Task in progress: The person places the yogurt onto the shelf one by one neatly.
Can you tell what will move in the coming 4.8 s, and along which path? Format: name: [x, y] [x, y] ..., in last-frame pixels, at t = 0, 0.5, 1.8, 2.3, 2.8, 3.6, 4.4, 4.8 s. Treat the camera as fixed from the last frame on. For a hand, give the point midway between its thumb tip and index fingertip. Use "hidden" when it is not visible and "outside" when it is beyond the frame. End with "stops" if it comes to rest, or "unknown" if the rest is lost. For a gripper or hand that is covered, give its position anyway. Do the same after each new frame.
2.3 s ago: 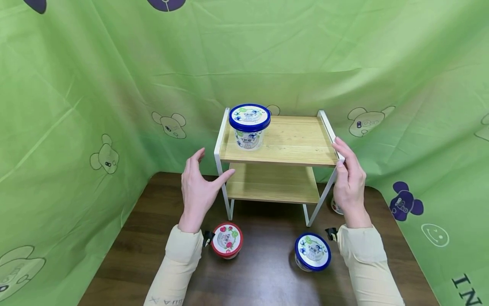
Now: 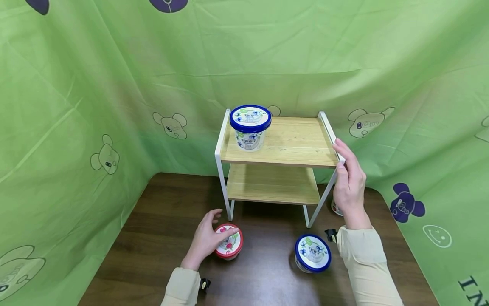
yogurt cup with red lid: [228, 242] [228, 242] [228, 241] [228, 241] [229, 241] [232, 237] [236, 232] [236, 227]
left hand: [233, 221] [237, 230] [236, 245] [235, 245] [234, 244] [238, 238] [241, 232] [242, 227]

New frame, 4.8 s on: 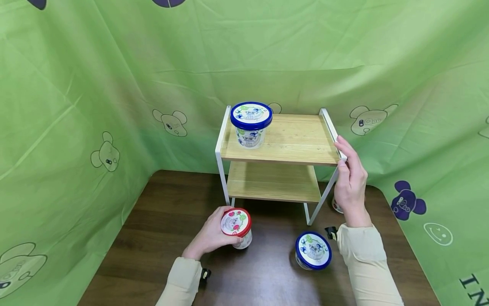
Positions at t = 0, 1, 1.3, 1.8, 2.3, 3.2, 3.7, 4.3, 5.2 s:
yogurt cup with red lid: [237, 225] [238, 223] [239, 224] [240, 223] [240, 218] [241, 212] [239, 206] [238, 202] [243, 199]
left hand: [243, 225] [246, 224] [247, 225] [248, 224] [248, 219] [249, 211] [246, 204] [246, 200] [252, 199]

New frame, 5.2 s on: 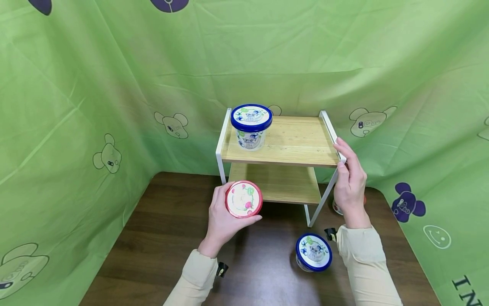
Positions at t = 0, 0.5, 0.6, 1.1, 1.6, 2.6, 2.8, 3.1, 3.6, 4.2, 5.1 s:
yogurt cup with red lid: [244, 201] [247, 199] [248, 198] [250, 195] [252, 193] [253, 189] [253, 189] [253, 188] [254, 184] [254, 180] [253, 178]
left hand: [252, 201] [255, 198] [256, 198] [258, 194] [259, 191] [260, 187] [260, 186] [260, 185] [261, 183] [260, 179] [259, 177]

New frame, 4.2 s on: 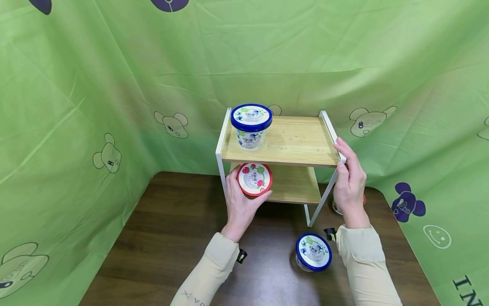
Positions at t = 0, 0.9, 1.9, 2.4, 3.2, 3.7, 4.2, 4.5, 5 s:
left hand: [260, 178] [259, 177] [259, 173] [257, 171] [255, 171] stops

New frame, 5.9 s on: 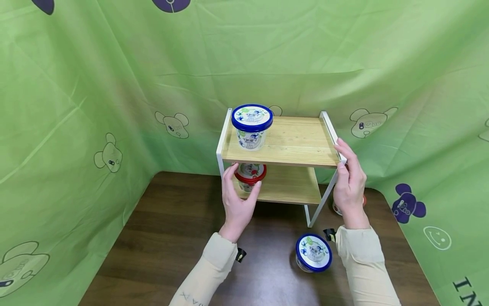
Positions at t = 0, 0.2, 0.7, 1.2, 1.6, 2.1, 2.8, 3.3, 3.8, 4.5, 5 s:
left hand: [254, 173] [252, 175] [245, 174] [239, 167] [240, 156] [240, 149] [243, 150] [243, 150] stops

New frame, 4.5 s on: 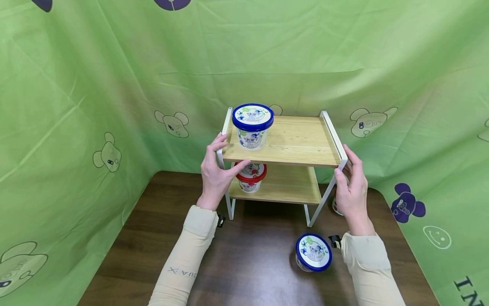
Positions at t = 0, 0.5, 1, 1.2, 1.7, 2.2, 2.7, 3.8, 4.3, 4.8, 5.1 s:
right hand: [349, 158] [349, 166] [348, 174] [347, 177] [346, 185] [345, 193] [343, 202] [333, 217] [322, 230] [314, 240] [310, 245]

